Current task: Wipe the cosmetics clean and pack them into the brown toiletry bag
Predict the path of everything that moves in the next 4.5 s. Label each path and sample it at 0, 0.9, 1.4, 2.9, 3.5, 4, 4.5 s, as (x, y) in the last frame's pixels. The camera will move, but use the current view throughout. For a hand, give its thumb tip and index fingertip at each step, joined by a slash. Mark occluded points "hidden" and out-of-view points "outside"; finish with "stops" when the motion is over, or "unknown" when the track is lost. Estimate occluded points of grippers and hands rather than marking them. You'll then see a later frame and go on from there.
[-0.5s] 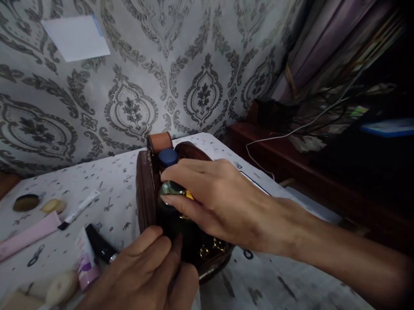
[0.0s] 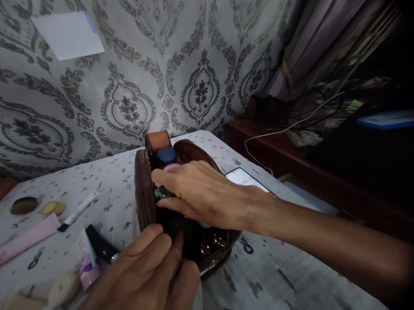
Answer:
small green bottle: (162, 194) (165, 192) (166, 196) (168, 187) (162, 190) stops
white wipe: hidden (196, 303) (193, 308) outside outside outside outside
left hand: (178, 279)/(185, 268) (173, 273)/(181, 278) (180, 275)/(181, 279) (148, 280)/(189, 252) outside/(185, 267) outside/(137, 291) outside/(151, 297)
right hand: (159, 202)/(160, 190) (169, 185)/(171, 194) (170, 198)/(169, 191) (169, 193)/(161, 186) (173, 193)/(167, 182) outside unknown

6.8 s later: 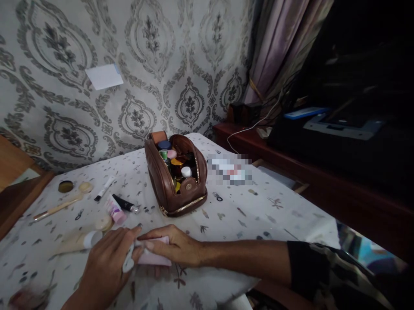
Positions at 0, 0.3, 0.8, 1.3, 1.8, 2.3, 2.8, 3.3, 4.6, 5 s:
long pale pink tube: (152, 252) (139, 238) (138, 250) (136, 254) (142, 260) (128, 256) (134, 246) (129, 232) (120, 253) (121, 234)
white wipe: (130, 257) (111, 237) (113, 240) (110, 246) (125, 258) (100, 263) (116, 271) (114, 262) (78, 283) (94, 265)
left hand: (138, 244)/(140, 231) (106, 222)/(109, 215) (120, 230)/(115, 219) (103, 227)/(114, 215) (137, 258)/(130, 221) (92, 224)/(103, 235) (120, 248)/(148, 234) (128, 243)/(144, 233) (92, 212)/(101, 226) (79, 220)/(114, 213)
right hand: (146, 246)/(134, 249) (148, 232)/(134, 234) (135, 256)/(131, 239) (134, 264)/(131, 242) (138, 264)/(133, 264) (131, 258)/(138, 255) (138, 242)/(141, 255) (132, 261)/(140, 251) (131, 265)/(137, 249) (128, 248)/(132, 247)

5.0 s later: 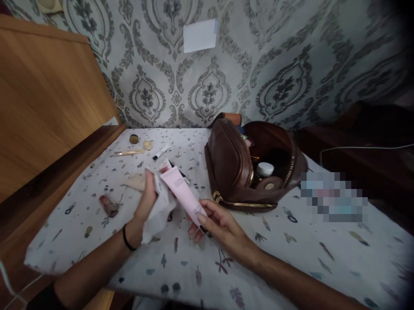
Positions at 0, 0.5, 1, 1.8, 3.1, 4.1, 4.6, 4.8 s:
long pale pink tube: (185, 197) (186, 212) (206, 193) outside hidden (251, 132) (249, 130) (245, 137)
white wipe: (158, 209) (175, 231) (184, 213) (257, 156) (251, 161) (251, 161) (254, 159) (255, 159)
left hand: (156, 168)/(177, 176) (175, 176)/(189, 181) (207, 205)/(202, 217) (248, 149)/(261, 143) (257, 150)/(255, 156) (256, 149)/(254, 156) (259, 148)/(255, 156) (260, 148)/(256, 156)
right hand: (195, 214)/(190, 213) (197, 232)/(186, 227) (228, 225)/(215, 212) unknown

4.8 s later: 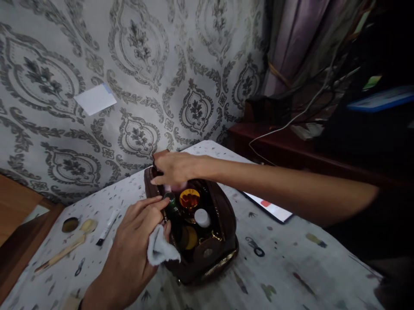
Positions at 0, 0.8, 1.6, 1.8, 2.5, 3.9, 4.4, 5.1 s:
long pale pink tube: (168, 188) (165, 187) (165, 184) (164, 178) (164, 178) (161, 177) stops
black tube with silver cap: (117, 267) (117, 267) (117, 267) (117, 267) (117, 267) (117, 267) (117, 267) (89, 279)
white wipe: (161, 247) (160, 246) (160, 245) (161, 243) (159, 239) (31, 269) (88, 260) outside
left hand: (165, 221)/(164, 236) (165, 222)/(164, 234) (165, 222)/(165, 232) (165, 222)/(165, 231) (163, 224)/(163, 233) (43, 267)/(42, 271) (86, 264)/(97, 248) (68, 302)/(86, 279)
right hand: (154, 180)/(163, 177) (163, 181)/(163, 187) (162, 174)/(161, 177) (162, 163)/(161, 169) (164, 173)/(164, 173) (119, 239)/(155, 232) outside/(126, 304) (105, 300)/outside

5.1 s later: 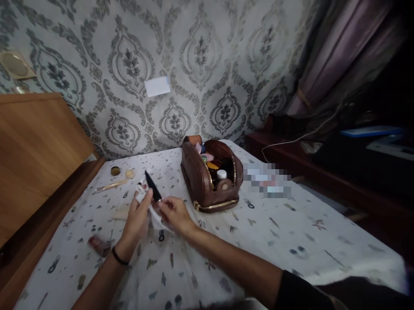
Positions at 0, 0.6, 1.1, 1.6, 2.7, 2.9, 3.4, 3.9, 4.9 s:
black tube with silver cap: (153, 189) (152, 206) (163, 208) (173, 209) (155, 210) (154, 210) (149, 210) (156, 212) (151, 198)
white wipe: (150, 209) (153, 230) (157, 229) (155, 213) (132, 206) (133, 207) (131, 205) (150, 225) (154, 226)
left hand: (151, 189)/(150, 189) (146, 189)/(152, 198) (156, 203)/(156, 209) (163, 206)/(163, 208) (134, 186)/(133, 187) (136, 186)/(131, 189) (133, 185)/(129, 186) (155, 195)/(153, 193) (158, 197)/(159, 200)
right hand: (158, 203)/(157, 209) (160, 227)/(160, 231) (170, 216)/(167, 205) (175, 205)/(171, 203) (165, 215)/(168, 222) (165, 215)/(167, 221) (166, 218)/(163, 214) (159, 225)/(169, 224) (160, 222)/(169, 233)

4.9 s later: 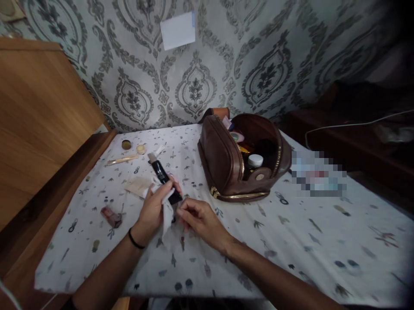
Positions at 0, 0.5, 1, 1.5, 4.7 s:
black tube with silver cap: (164, 180) (172, 184) (174, 187) (173, 204) (185, 199)
white wipe: (167, 212) (171, 217) (167, 218) (164, 218) (164, 200)
left hand: (173, 181)/(173, 183) (183, 191)/(184, 189) unknown
right hand: (174, 209)/(183, 220) (187, 195)/(177, 206) (183, 207)/(176, 207) (171, 224)/(182, 223) (188, 207)/(188, 201)

